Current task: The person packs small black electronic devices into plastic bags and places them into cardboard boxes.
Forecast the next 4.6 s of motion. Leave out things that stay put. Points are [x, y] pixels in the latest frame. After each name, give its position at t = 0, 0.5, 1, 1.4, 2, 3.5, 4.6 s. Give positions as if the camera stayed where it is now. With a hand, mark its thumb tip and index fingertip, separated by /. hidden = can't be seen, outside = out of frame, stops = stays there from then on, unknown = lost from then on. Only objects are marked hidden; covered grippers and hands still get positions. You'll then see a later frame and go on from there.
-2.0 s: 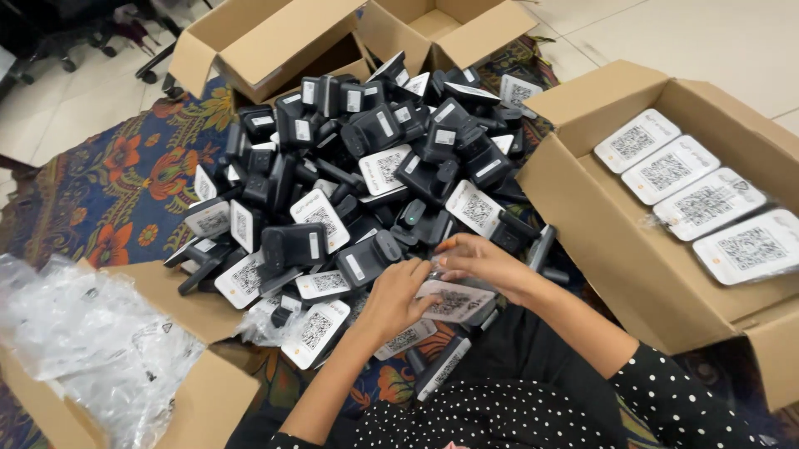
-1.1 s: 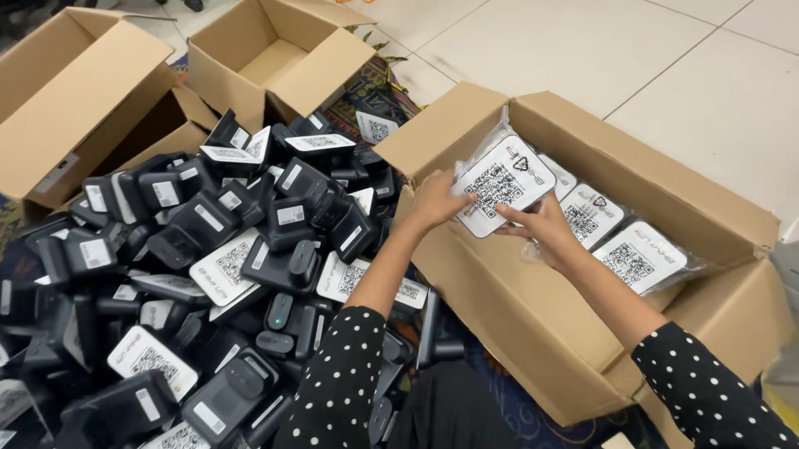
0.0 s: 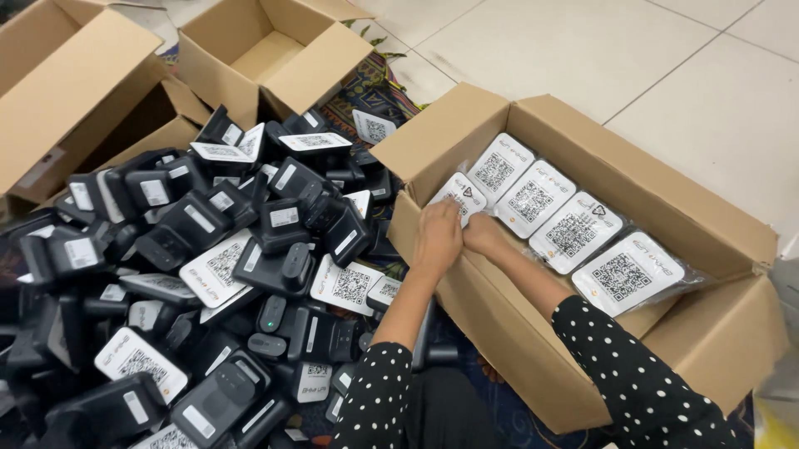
black QR-code device in a plastic bag: [459, 198] [433, 199] stops
left hand: [451, 219]/[451, 207] [292, 341]/[289, 312] outside outside outside outside outside
right hand: [457, 232]/[461, 228] [301, 347]/[287, 313] outside outside outside outside outside

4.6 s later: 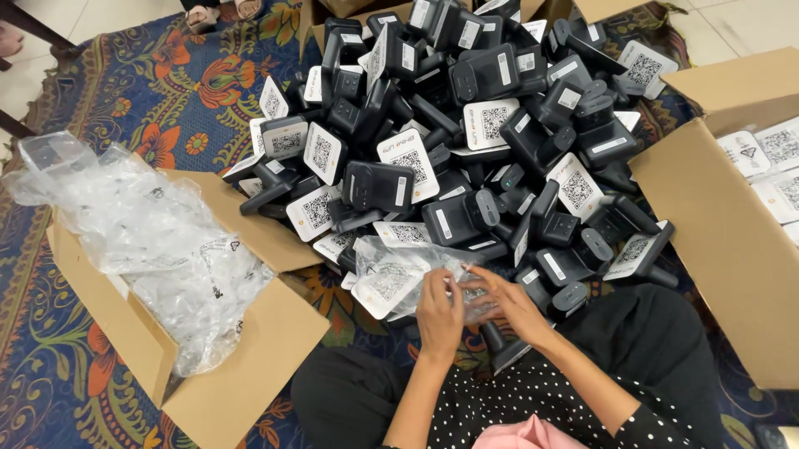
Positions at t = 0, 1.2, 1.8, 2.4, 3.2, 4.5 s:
black device with white QR-code face: [459, 216] [496, 227] [561, 305] [553, 283] [523, 245] [508, 279]
clear plastic bag: [412, 272] [375, 271] [447, 258] [538, 224] [551, 267] [523, 244]
left hand: [457, 280]/[450, 273] [438, 283]/[432, 272] [475, 257]/[487, 242] [523, 272]/[553, 232] [608, 383]/[635, 336] [512, 254]/[485, 217]
right hand: [492, 283]/[472, 262] [512, 238]/[515, 225] [599, 325]/[569, 293] [576, 305]/[577, 276] [568, 283]/[545, 264] [629, 250]/[637, 206]

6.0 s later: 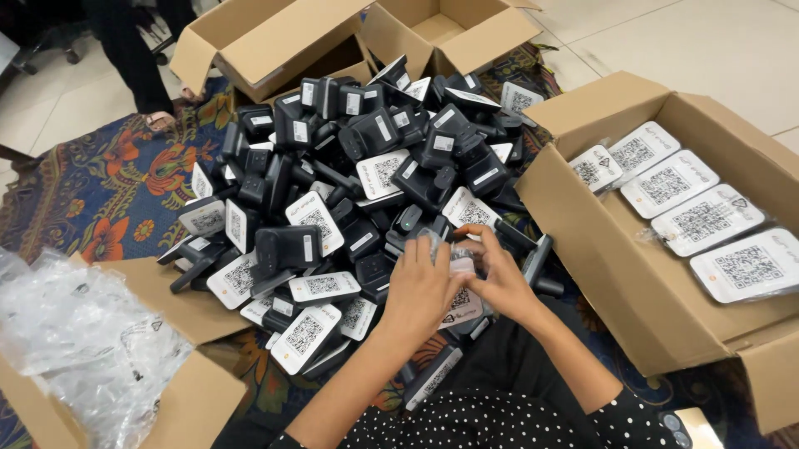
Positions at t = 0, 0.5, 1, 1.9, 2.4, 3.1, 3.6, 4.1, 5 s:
black device with white QR-code face: [457, 294] [592, 243] [688, 189] [621, 217] [625, 200] stops
clear plastic bag: [452, 274] [592, 243] [691, 184] [621, 217] [625, 200] stops
black device with white QR-code face: hidden hidden [522, 237] [522, 237] [522, 229] [393, 258] [321, 287] stops
left hand: [470, 273]/[447, 249] [578, 224]/[569, 215] [655, 192]/[641, 187] [605, 205]/[610, 206] [541, 259]/[530, 224] [402, 286]/[388, 265] [249, 329]/[247, 324] [185, 377]/[175, 374] [255, 328]/[256, 323]
right hand: [458, 277]/[459, 233] [591, 203]/[616, 167] [694, 195]/[676, 186] [614, 237]/[642, 228] [577, 224]/[583, 220] [427, 302]/[420, 270] [316, 345]/[296, 324] [226, 390]/[184, 375] [299, 368]/[283, 346]

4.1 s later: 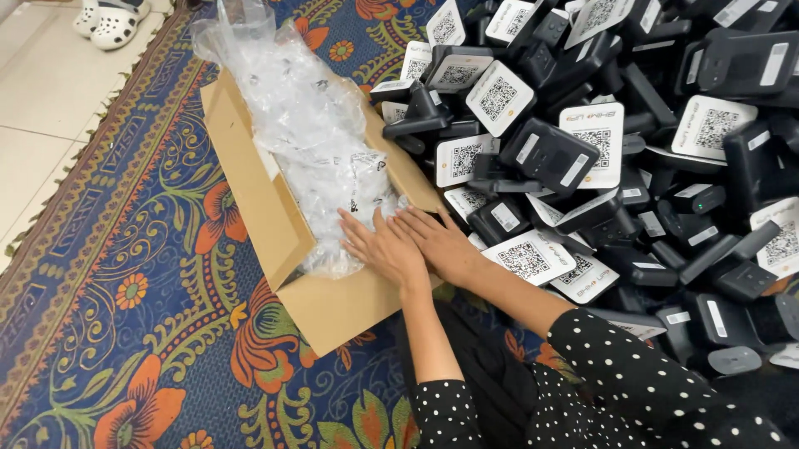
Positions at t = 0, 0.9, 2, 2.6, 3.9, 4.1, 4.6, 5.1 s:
black device with white QR-code face: [584, 212] [584, 212] [584, 212] [584, 212] [584, 212] [584, 212] [587, 203] [590, 195]
clear plastic bag: hidden [555, 178] [635, 303] [641, 324] [636, 241] [643, 237] outside [581, 162]
left hand: [387, 218]/[377, 208] [513, 220]/[515, 214] [601, 283]/[605, 284] [604, 262]/[598, 260] [591, 260]/[568, 254] [602, 256]/[575, 246] [684, 166]/[684, 189] [548, 216]/[544, 202]
right hand: [416, 253]/[393, 216] [501, 278]/[493, 244] [679, 303]/[661, 281] [640, 311]/[631, 290] [648, 282]/[652, 259] [652, 275]/[659, 258] outside [577, 220]/[623, 194]

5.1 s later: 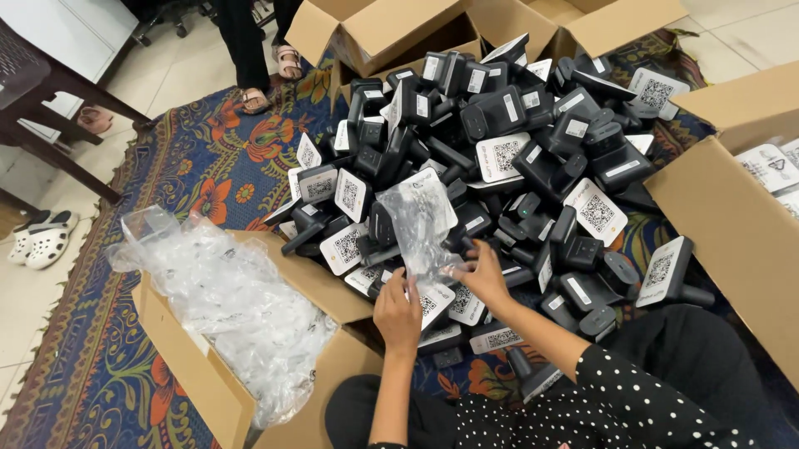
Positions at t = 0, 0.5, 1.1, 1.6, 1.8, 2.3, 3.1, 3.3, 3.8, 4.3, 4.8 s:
black device with white QR-code face: [446, 247] [451, 241] [465, 267] [462, 276] [454, 274] [462, 257] [557, 315] [555, 315] [560, 325] [573, 303] [548, 285]
clear plastic bag: [421, 228] [423, 226] [455, 246] [447, 254] [440, 258] [441, 266] [558, 266] [520, 252] [537, 251] [543, 255] [563, 297]
left hand: [411, 279]/[401, 270] [429, 301]/[435, 299] [431, 308]/[435, 289] [435, 329]/[459, 298] [420, 326]/[427, 284] [413, 286]/[418, 266] [515, 278]/[533, 256] [512, 303]/[533, 273] [543, 309]/[571, 275] [553, 348]/[572, 322] [601, 403]/[620, 375]
right hand: [443, 271]/[473, 236] [434, 267]/[468, 245] [503, 307]/[510, 269] [480, 273]/[482, 263] [470, 267]/[470, 263] [469, 272]/[480, 257] [590, 333]/[568, 315] [586, 335]/[578, 310] [589, 339]/[585, 319] [608, 326]/[596, 318] [594, 330]/[573, 313]

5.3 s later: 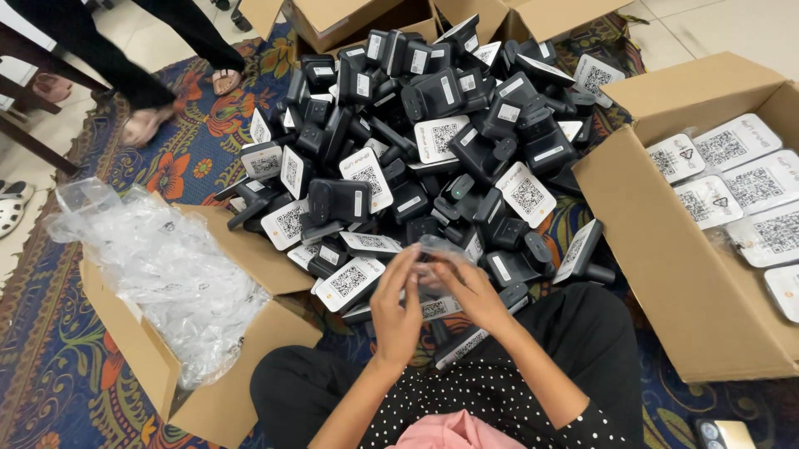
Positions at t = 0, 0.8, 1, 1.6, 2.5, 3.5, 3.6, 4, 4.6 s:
black device with white QR-code face: [436, 284] [440, 283] [444, 290] [430, 260] [794, 217] [717, 252] [727, 241] [731, 232] [731, 232]
clear plastic bag: [437, 274] [432, 267] [444, 285] [434, 259] [794, 217] [717, 252] [727, 241] [731, 232] [731, 232]
left hand: [412, 273]/[416, 248] [424, 299]/[441, 258] [430, 279]/[431, 232] [393, 243]/[409, 252] [712, 214]/[708, 193] [727, 253]/[727, 206] [687, 253]/[689, 201] [564, 239]/[563, 195] [382, 249]/[368, 234]
right hand: [444, 266]/[432, 252] [425, 245]/[419, 234] [441, 245]/[441, 233] [476, 247]/[488, 232] outside [700, 260]/[741, 263] [707, 246]/[759, 243] [570, 265]/[577, 232] [406, 284]/[391, 254]

